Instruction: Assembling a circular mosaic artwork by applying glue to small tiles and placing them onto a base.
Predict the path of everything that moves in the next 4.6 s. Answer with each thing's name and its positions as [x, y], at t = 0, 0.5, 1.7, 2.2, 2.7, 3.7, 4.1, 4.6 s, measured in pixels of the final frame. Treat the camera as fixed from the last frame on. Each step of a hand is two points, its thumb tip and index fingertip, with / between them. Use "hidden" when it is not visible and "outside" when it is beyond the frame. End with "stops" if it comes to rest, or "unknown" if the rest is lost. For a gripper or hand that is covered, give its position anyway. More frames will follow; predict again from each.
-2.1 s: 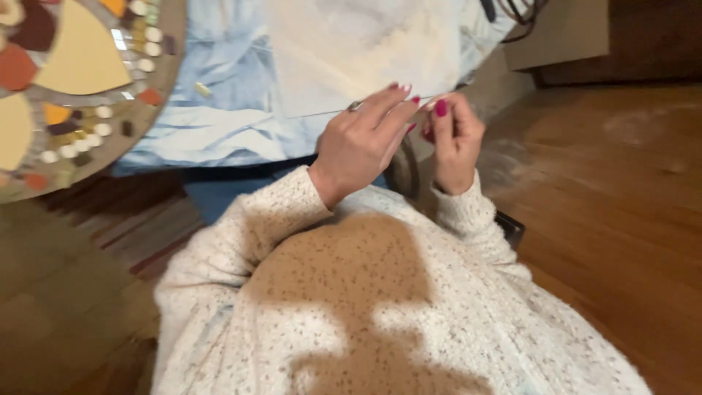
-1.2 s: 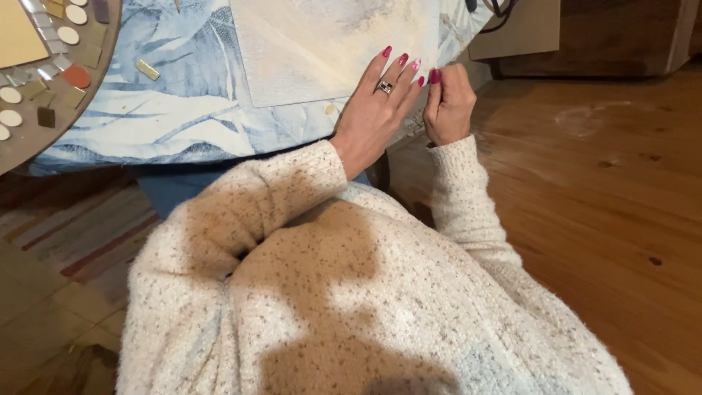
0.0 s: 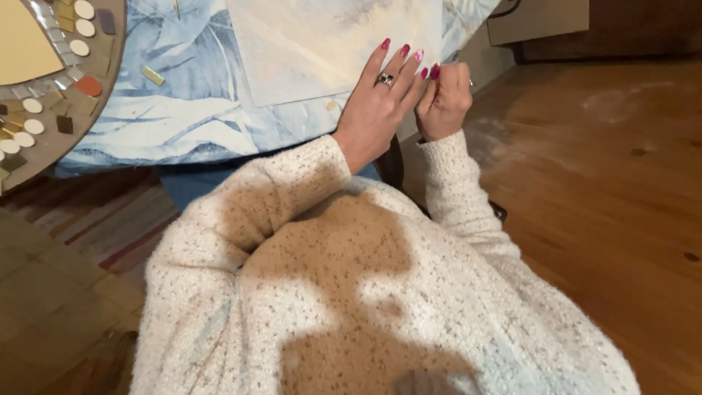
right hand: [436, 80]/[432, 73] [435, 85]/[432, 76] [436, 84]/[433, 78] [444, 91]/[434, 98] [439, 94]/[430, 103] [434, 82]/[432, 77] stops

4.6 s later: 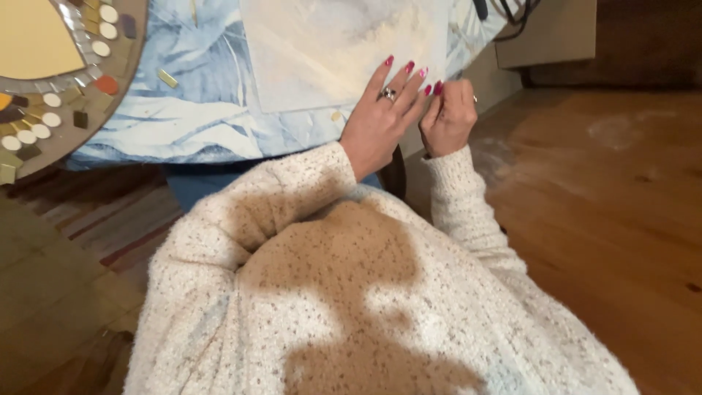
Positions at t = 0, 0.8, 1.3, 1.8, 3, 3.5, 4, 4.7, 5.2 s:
small cream mosaic tile: hidden hidden hidden [413, 130] [385, 143] [399, 133] [436, 81] stops
left hand: [399, 120]/[424, 87] [397, 118]/[423, 85] [397, 121]/[424, 89] [401, 150]/[419, 101] [375, 156]/[399, 131] [391, 155]/[413, 119] [392, 116]/[418, 79] stops
right hand: [440, 94]/[437, 88] [440, 93]/[438, 86] [440, 93]/[438, 88] [422, 128]/[409, 150] [391, 141]/[377, 163] [405, 133]/[391, 146] [438, 88]/[436, 90] [433, 95]/[429, 87] [434, 98]/[429, 90]

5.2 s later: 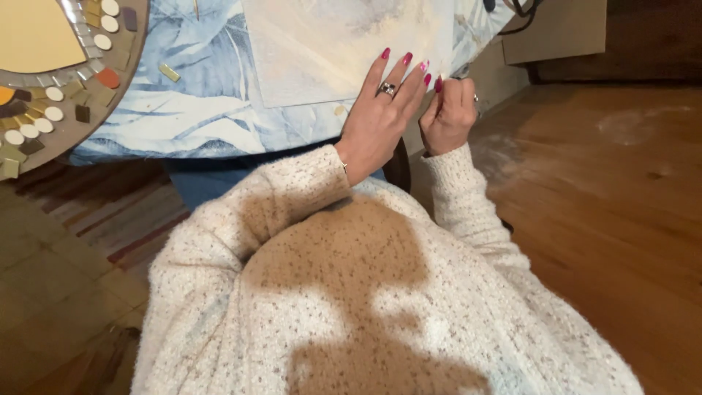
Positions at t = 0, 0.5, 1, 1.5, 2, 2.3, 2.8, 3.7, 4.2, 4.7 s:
small cream mosaic tile: [441, 76] [441, 89] [441, 104] [406, 138] [412, 121] [442, 76] [443, 77] [444, 78] [443, 77] hidden
left hand: [396, 113]/[424, 74] [399, 114]/[423, 76] [401, 121]/[429, 75] [386, 159]/[415, 124] [389, 147]/[414, 115] [401, 119]/[422, 85] [397, 119]/[416, 81] stops
right hand: [442, 93]/[437, 85] [440, 94]/[437, 86] [442, 107]/[437, 115] [409, 138]/[401, 158] [421, 123]/[413, 135] [449, 88]/[448, 86] [442, 81]/[443, 88] [445, 82]/[447, 92] [444, 80]/[442, 89] [439, 88]/[438, 86]

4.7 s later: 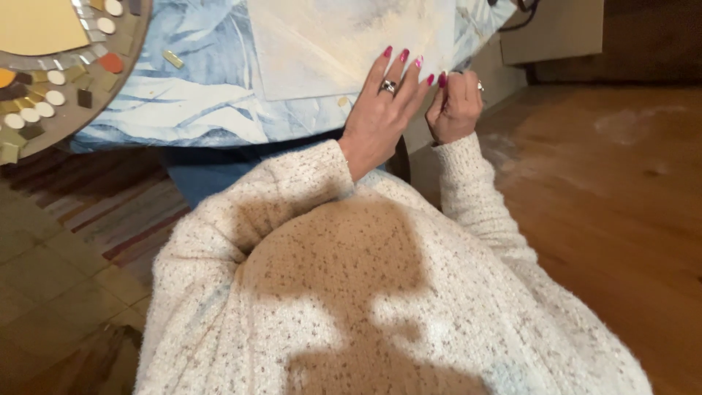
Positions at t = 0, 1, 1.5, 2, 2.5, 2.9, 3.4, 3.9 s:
small cream mosaic tile: hidden hidden [444, 93] [432, 95] [417, 97] [349, 103] hidden hidden
left hand: [399, 110]/[427, 73] [399, 112]/[429, 76] [400, 111]/[429, 74] [398, 115]/[426, 77] [394, 120]/[409, 52] [337, 134]/[356, 80] [360, 145]/[372, 76] [270, 151]/[234, 34]
right hand: [444, 81]/[443, 79] [449, 89]/[445, 85] [446, 96]/[439, 107] [444, 84]/[441, 81] [427, 96]/[415, 113] [354, 97]/[349, 126] [373, 90]/[359, 96] [293, 19]/[287, 4]

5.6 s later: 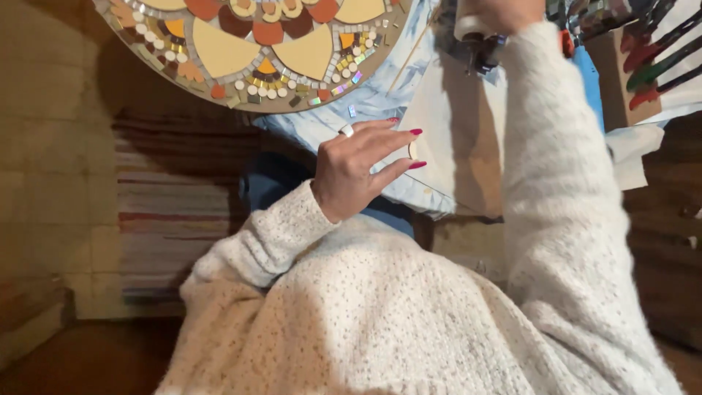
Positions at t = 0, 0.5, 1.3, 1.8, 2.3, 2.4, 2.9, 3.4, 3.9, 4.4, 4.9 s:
small cream mosaic tile: [414, 150] [417, 152] [413, 155] [416, 158] [419, 166] [403, 159] [373, 135] hidden hidden hidden [310, 16]
white glue bottle with dark nozzle: [475, 20] [607, 141] [602, 156] [600, 159] [524, 39] [477, 32] [493, 8] stops
left hand: [416, 154]/[416, 134] [413, 158]/[415, 141] [407, 156]/[411, 141] [410, 159]/[415, 143] [415, 176]/[415, 154] [404, 177]/[405, 159] [366, 141]/[372, 129] [369, 108]/[380, 106] [369, 114]/[378, 109] [332, 117]/[346, 100] [299, 51]/[309, 20]
right hand: [498, 2]/outside [593, 173]/[661, 98] [561, 181]/[639, 123] [562, 180]/[633, 119] [529, 24]/[532, 4] [480, 12]/outside [454, 21]/outside [355, 99]/[368, 91] [348, 92]/[355, 99] [340, 97]/[334, 79] [311, 31]/outside

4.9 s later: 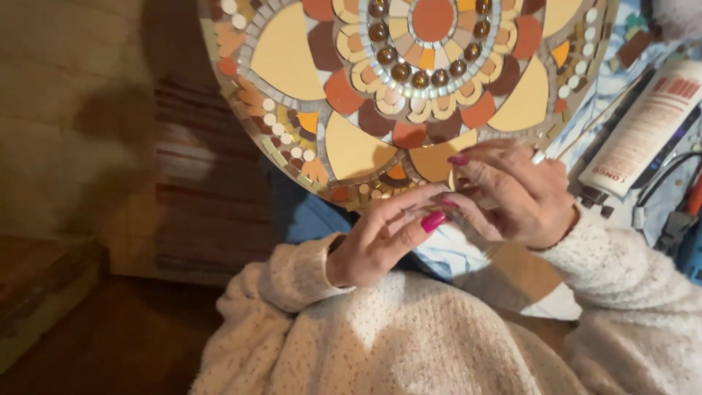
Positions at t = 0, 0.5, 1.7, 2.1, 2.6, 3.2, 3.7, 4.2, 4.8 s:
small cream mosaic tile: [452, 180] [443, 147] [381, 75] [377, 73] [375, 72] [368, 77] [375, 73] stops
left hand: [432, 232]/[451, 190] [422, 196]/[437, 141] [369, 133]/[351, 73] [375, 132]/[353, 70] [375, 136]/[357, 72] [382, 141]/[363, 83] [378, 141]/[360, 73] [380, 137]/[368, 85] [380, 129]/[363, 79]
right hand: [445, 192]/[457, 162] [443, 160]/[449, 131] [377, 75]/[378, 52] [385, 83]/[390, 46] [390, 76]/[377, 53] [384, 84]/[370, 60] [386, 91]/[383, 56] [386, 94]/[378, 75] [396, 93]/[395, 74]

